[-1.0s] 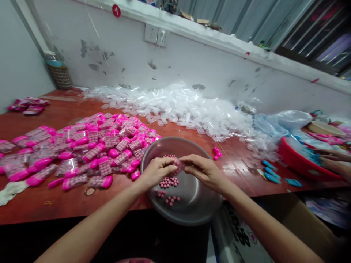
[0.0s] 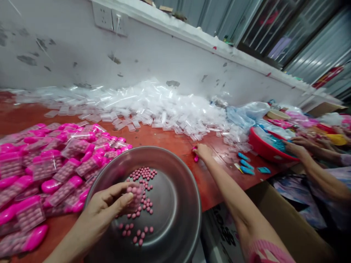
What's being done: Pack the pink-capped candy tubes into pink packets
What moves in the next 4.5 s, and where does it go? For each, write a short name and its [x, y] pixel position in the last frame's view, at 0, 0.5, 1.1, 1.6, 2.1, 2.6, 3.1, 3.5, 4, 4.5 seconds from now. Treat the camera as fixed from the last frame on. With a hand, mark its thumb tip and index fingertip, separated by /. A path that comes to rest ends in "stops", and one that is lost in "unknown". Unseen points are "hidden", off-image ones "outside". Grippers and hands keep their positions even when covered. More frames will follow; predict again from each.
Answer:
metal bowl of pink candies: [147, 206] [147, 206] [147, 206] [147, 206] [147, 206] [147, 206] [134, 189] [144, 221] [148, 227] [147, 227]
clear candy tube: [134, 196] [132, 202] [127, 214] [125, 213] [116, 214] [61, 152] hidden hidden hidden hidden
pink tube cap: [195, 150] [151, 186] [138, 207] [140, 205] [129, 207] [76, 148] hidden hidden hidden hidden
clear candy tube: hidden hidden hidden hidden hidden hidden [130, 132] [139, 160] [137, 203] [122, 203]
left hand: [134, 195]/[139, 185] [133, 200]/[144, 197] [129, 217]/[143, 208] [128, 211]/[142, 197] [122, 211]/[137, 200] [66, 153]/[66, 140] [98, 205]/[94, 176] [95, 199]/[96, 177] [100, 206]/[103, 179] [98, 203]/[101, 177]
right hand: [193, 148]/[195, 148] [153, 190]/[148, 180] [138, 219]/[130, 214] [148, 201]/[142, 188] [124, 205]/[120, 199] [133, 130]/[128, 129] [133, 133]/[130, 132] [143, 165]/[136, 158] [141, 212]/[140, 205] [121, 214]/[119, 194]

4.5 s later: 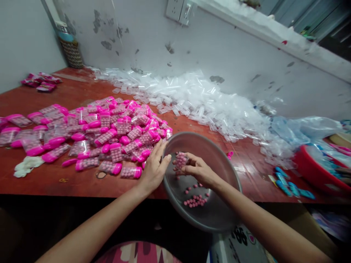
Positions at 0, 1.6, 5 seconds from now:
metal bowl of pink candies: [202, 182] [195, 176] [195, 176]
clear candy tube: [180, 163] [197, 156] outside
pink tube cap: [230, 155] [237, 148] hidden
left hand: [169, 156]/[169, 141] [200, 154]/[200, 152] outside
right hand: [181, 169]/[177, 157] [235, 144]/[235, 144] unknown

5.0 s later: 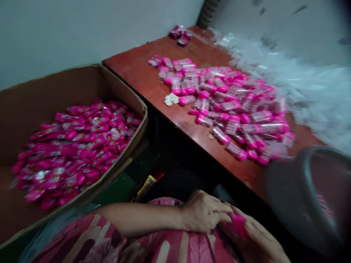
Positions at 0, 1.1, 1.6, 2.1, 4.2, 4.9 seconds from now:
clear candy tube: [228, 223] [248, 216] [287, 187] hidden hidden hidden
pink tube cap: hidden [250, 204] [292, 179] hidden hidden hidden
stack of flat pink packets: hidden hidden hidden hidden [171, 53] [207, 126]
left hand: [231, 221]/[235, 224] [250, 212]/[249, 202] [240, 191]/[234, 188] [227, 159]/[222, 129] [179, 67]/[171, 65] [181, 98]/[176, 93]

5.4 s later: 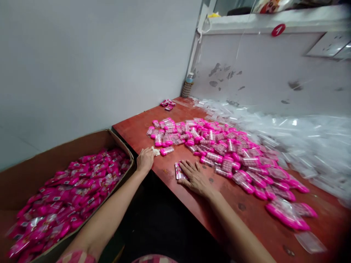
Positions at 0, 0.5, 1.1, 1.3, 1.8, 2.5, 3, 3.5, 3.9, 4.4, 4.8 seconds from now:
pink printed packet: hidden hidden hidden hidden hidden hidden [190, 167] [206, 182] [210, 192] [208, 194] [210, 199]
empty clear tube: [310, 242] [310, 242] [310, 242] [310, 242] [310, 242] [310, 242] [310, 242] [310, 242] [310, 242] [317, 245] outside
left hand: [156, 152]/[157, 150] [181, 173]/[181, 163] [185, 172]/[185, 167] [184, 173]/[184, 165] [172, 194]/[176, 182] [181, 176]/[179, 166] [187, 172]/[191, 165] [206, 179]/[209, 179] [211, 191]/[209, 190] [209, 194]/[206, 193] [214, 199]/[208, 196]

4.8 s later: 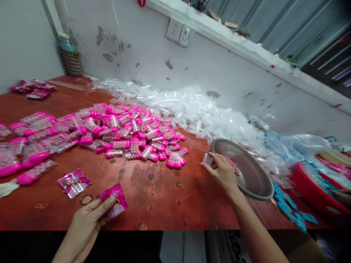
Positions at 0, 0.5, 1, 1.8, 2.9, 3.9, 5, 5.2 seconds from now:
pink printed packet: [114, 201] [109, 201] [106, 200] [89, 206] [99, 201] hidden hidden hidden
pink-capped candy tube: [174, 164] [174, 161] [168, 162] [108, 221] [108, 229] hidden hidden hidden
pink-capped candy tube: hidden hidden hidden [166, 172] [166, 172] [166, 172] [176, 164] [178, 163]
left hand: [117, 198]/[111, 198] [113, 198]/[111, 196] [106, 198]/[105, 196] [87, 200]/[88, 205] [107, 212]/[110, 214] [52, 205]/[47, 190] [119, 199]/[120, 202] [117, 200]/[116, 203]
right hand: [206, 158]/[211, 149] [181, 159]/[178, 155] [169, 163]/[167, 160] [108, 226]/[112, 215] [112, 224]/[115, 216] [96, 226]/[99, 226] [164, 169]/[157, 163] [181, 162]/[170, 158]

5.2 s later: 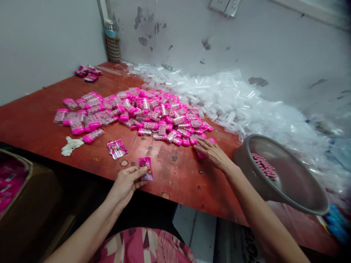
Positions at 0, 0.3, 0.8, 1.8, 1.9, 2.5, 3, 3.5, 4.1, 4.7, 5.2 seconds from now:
pink printed packet: [145, 169] [140, 162] [136, 159] [135, 160] [140, 164] hidden hidden hidden hidden hidden hidden
pink-capped candy tube: [201, 151] [188, 151] [144, 175] [138, 175] [140, 174] hidden hidden hidden hidden hidden hidden
pink printed packet: hidden hidden hidden hidden hidden hidden [129, 153] [150, 164] [143, 162] [140, 158] [145, 159]
pink-capped candy tube: [204, 149] [204, 149] [204, 149] [204, 149] [204, 149] [204, 149] [204, 149] [204, 149] [191, 153] [149, 176] [148, 177]
left hand: [147, 168]/[146, 170] [139, 160]/[139, 161] [137, 159]/[138, 164] [142, 168]/[144, 174] [144, 170]/[145, 176] [116, 154]/[113, 144] [129, 159]/[133, 152] [150, 165]/[151, 168] [141, 159]/[140, 160] [142, 159]/[142, 164] [148, 169]/[150, 174]
right hand: [205, 151]/[194, 146] [187, 156]/[184, 154] [147, 177]/[145, 181] [146, 180]/[146, 173] [146, 179]/[148, 172] [156, 170]/[156, 169] [140, 158]/[143, 151] [172, 155]/[170, 153] [189, 157]/[186, 153] [152, 173]/[152, 169] [152, 171]/[156, 170]

